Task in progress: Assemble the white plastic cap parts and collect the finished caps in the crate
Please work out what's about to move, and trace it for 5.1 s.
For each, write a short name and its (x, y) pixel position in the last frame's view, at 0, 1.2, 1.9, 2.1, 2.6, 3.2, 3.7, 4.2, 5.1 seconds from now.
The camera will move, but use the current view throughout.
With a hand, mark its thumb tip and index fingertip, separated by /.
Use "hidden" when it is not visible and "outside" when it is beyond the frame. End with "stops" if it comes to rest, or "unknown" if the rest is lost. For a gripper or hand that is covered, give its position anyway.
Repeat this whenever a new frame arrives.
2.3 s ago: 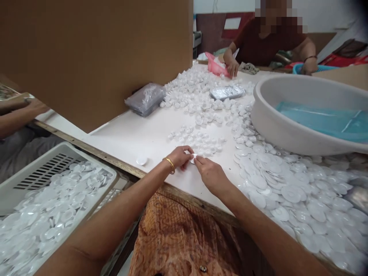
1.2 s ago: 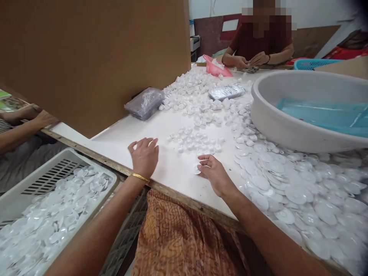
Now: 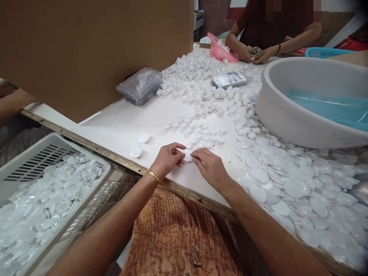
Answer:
white plastic cap: (187, 155) (187, 158) hidden hidden hidden hidden hidden (145, 137) (145, 137)
left hand: (186, 156)/(187, 150) (187, 151)/(182, 151) (184, 141)/(189, 129) (184, 141)/(189, 128) (183, 136)/(182, 124) (180, 133)/(178, 121) (166, 123)/(169, 118) (203, 146)/(202, 133) (206, 160)/(211, 156)
right hand: (195, 159)/(190, 156) (196, 170)/(186, 159) (190, 175)/(180, 164) (190, 176)/(179, 165) (187, 170)/(182, 158) (193, 164)/(188, 155) (190, 161)/(189, 147) (249, 151)/(243, 149) (221, 152)/(218, 151)

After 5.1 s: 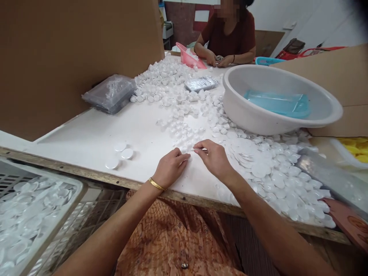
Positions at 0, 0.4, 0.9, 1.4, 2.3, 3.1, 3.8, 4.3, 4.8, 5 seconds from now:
white plastic cap: (195, 150) (184, 157) (187, 162) (183, 162) (181, 170) hidden hidden hidden (128, 154) (128, 154)
left hand: (185, 160)/(190, 155) (184, 152)/(185, 154) (189, 158)/(186, 159) (185, 157)/(181, 160) (183, 165)/(176, 171) (190, 146)/(191, 138) (189, 153)/(196, 142) (138, 128)/(134, 123) (192, 152)/(193, 146) (194, 152)/(195, 145)
right hand: (197, 150)/(195, 150) (192, 155)/(186, 154) (190, 159)/(189, 157) (185, 158)/(187, 158) (185, 165)/(188, 165) (186, 168)/(185, 166) (185, 172)/(179, 165) (215, 156)/(212, 153) (232, 141)/(233, 143) (227, 144)/(229, 140)

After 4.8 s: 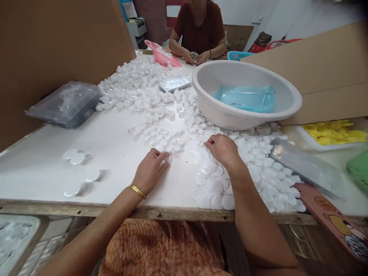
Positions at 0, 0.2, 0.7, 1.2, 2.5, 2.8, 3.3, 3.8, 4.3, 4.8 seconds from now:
white plastic cap: hidden hidden (199, 147) (164, 164) (154, 172) (155, 174) (144, 171) (133, 169) (122, 167) (120, 166)
left hand: (166, 162)/(168, 154) (169, 161)/(170, 153) (160, 157)/(164, 153) (157, 156)/(161, 155) (151, 170)/(148, 176) (152, 170)/(145, 181) (148, 152)/(148, 144) (151, 149)/(149, 137) (117, 141)/(118, 136) (170, 164)/(175, 159)
right hand: (207, 143)/(208, 145) (202, 147)/(204, 143) (201, 144)/(202, 145) (167, 161)/(168, 158) (166, 181)/(154, 173) (161, 185)/(153, 174) (154, 190)/(144, 182) (161, 178)/(156, 176) (191, 162)/(191, 159) (179, 158)/(177, 153)

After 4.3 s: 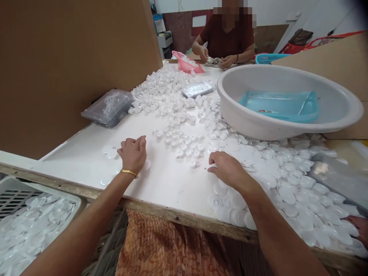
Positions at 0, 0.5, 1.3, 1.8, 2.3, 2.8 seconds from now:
left hand: (145, 141)/(145, 137) (190, 168)/(195, 163) (189, 153)/(190, 148) (189, 159)/(198, 145) (163, 150)/(160, 139) (155, 145)/(155, 141)
right hand: (211, 168)/(212, 165) (200, 162)/(198, 157) (187, 173)/(188, 170) (188, 181)/(186, 175) (209, 159)/(207, 153) (215, 156)/(213, 155)

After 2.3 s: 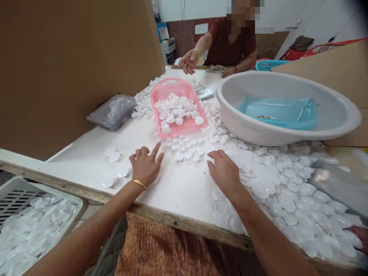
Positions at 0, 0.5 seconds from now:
left hand: (163, 155)/(161, 144) (156, 150)/(156, 145)

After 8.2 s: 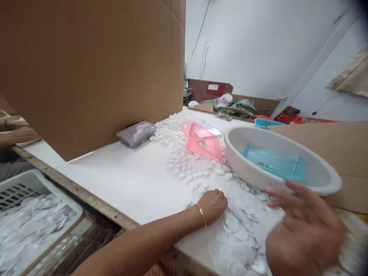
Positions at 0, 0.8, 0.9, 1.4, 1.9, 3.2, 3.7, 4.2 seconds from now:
left hand: (224, 205)/(223, 205) (183, 200)/(185, 200) (184, 201)/(186, 199) (183, 203)/(186, 198) (182, 204)/(187, 198) (187, 195)/(181, 193) unknown
right hand: (296, 204)/(286, 178) (183, 201)/(186, 199) (184, 201)/(187, 199) (185, 205)/(186, 194) (188, 195)/(187, 200) (188, 194)/(188, 195) (190, 190)/(191, 196) (191, 192)/(191, 195)

